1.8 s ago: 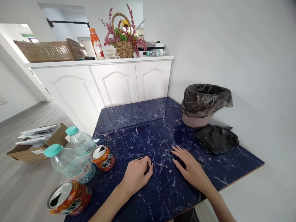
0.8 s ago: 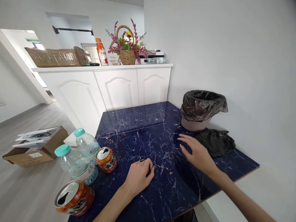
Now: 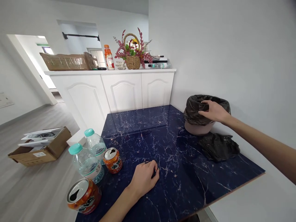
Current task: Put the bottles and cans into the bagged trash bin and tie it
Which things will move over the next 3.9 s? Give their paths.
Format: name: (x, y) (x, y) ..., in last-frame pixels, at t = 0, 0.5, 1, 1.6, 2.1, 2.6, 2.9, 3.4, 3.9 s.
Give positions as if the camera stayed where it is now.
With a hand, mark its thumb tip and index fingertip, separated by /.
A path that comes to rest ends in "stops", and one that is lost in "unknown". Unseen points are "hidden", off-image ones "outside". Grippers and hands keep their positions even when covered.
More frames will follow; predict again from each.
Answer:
mauve plastic trash bin: (202, 120) (195, 122) (177, 135) (176, 150) stops
black bin liner bag: (205, 110) (199, 112) (180, 124) (178, 142) stops
clear bottle with teal cap: (96, 146) (96, 146) (96, 146) (96, 146) (96, 146) (96, 146) (97, 150) (122, 114) hidden
left hand: (157, 170)/(157, 172) (157, 170)/(156, 172) (156, 165)/(155, 167) (145, 152)/(147, 154) (145, 152)/(145, 156) (146, 156)/(147, 160) (145, 156)/(146, 157) unknown
right hand: (199, 112)/(201, 102) (194, 114)/(194, 105) (190, 135)/(184, 120) (204, 163)/(192, 137) (169, 181)/(156, 175) (91, 137)/(88, 129) (86, 138)/(85, 132) (122, 112)/(106, 97) unknown

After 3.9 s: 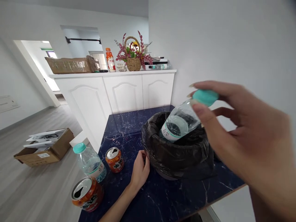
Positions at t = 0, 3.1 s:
clear bottle with teal cap: (91, 163) (190, 119)
left hand: (148, 154)/(149, 157) (151, 156)/(153, 152)

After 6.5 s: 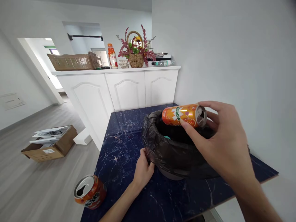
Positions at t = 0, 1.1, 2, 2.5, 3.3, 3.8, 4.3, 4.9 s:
black bin liner bag: (178, 143) (178, 143) (178, 143) (178, 143) (178, 143) (178, 143) (178, 143) (184, 141)
orange soda can: (90, 192) (90, 192) (87, 187) (172, 114) (185, 138) stops
left hand: (154, 155)/(152, 151) (153, 157)/(152, 157) (154, 158)/(152, 158) (155, 156)/(153, 155) (155, 155)/(153, 152) (155, 154)/(153, 150) (151, 151)/(153, 155) (147, 123)/(149, 123)
right hand: (186, 123)/(197, 105) (94, 190)/(91, 175) (73, 197)/(78, 172) (171, 124)/(183, 93) (188, 118)/(190, 108) (214, 120)/(215, 117) (207, 146)/(203, 144) (224, 133)/(214, 128)

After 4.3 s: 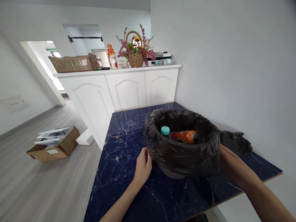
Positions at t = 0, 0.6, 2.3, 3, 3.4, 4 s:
black bin liner bag: (181, 141) (183, 140) (199, 116) (190, 129) (184, 132) (191, 140)
left hand: (151, 150)/(153, 154) (146, 122)/(149, 123) (124, 91)/(111, 98) (120, 98)/(106, 99) (139, 119)/(137, 120) (116, 113)/(113, 108)
right hand: (207, 145)/(203, 143) (223, 131)/(214, 127) (262, 96)/(267, 93) (253, 111)/(239, 116) (223, 127)/(216, 123) (248, 151)/(223, 138)

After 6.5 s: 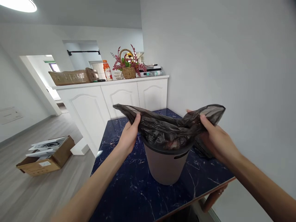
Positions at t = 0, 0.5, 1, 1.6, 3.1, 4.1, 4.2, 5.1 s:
black bin liner bag: (167, 128) (166, 134) (167, 134) (168, 133) (167, 134) (170, 134) (169, 134) (177, 146)
left hand: (141, 113)/(144, 113) (138, 107)/(139, 114) (154, 121)/(157, 128) (154, 124)/(160, 126) (158, 105)/(146, 120) (162, 123)/(164, 131) (162, 120)/(164, 128) (190, 133)/(188, 111)
right hand: (199, 115)/(188, 113) (188, 98)/(186, 110) (168, 118)/(160, 120) (170, 114)/(166, 119) (164, 122)/(170, 131) (169, 109)/(168, 118) (166, 110)/(170, 121) (164, 119)/(160, 121)

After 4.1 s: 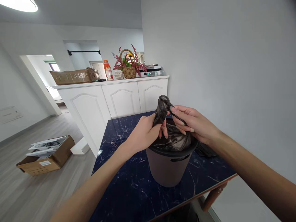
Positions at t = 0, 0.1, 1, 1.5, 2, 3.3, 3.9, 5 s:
black bin liner bag: (170, 131) (169, 131) (177, 143) (174, 134) (172, 136) (169, 137) (168, 139) (172, 119)
left hand: (163, 121)/(165, 129) (163, 118)/(165, 126) (190, 130)/(188, 109) (173, 131)/(170, 119) (165, 123)/(167, 129) (164, 109)/(165, 116) (145, 120)/(144, 129) (125, 127)/(128, 130)
right hand: (170, 107)/(169, 116) (167, 108)/(170, 119) (165, 117)/(161, 120) (170, 109)/(164, 117) (189, 129)/(181, 125) (181, 127)/(185, 129) (186, 126)/(197, 130) (176, 96)/(179, 100)

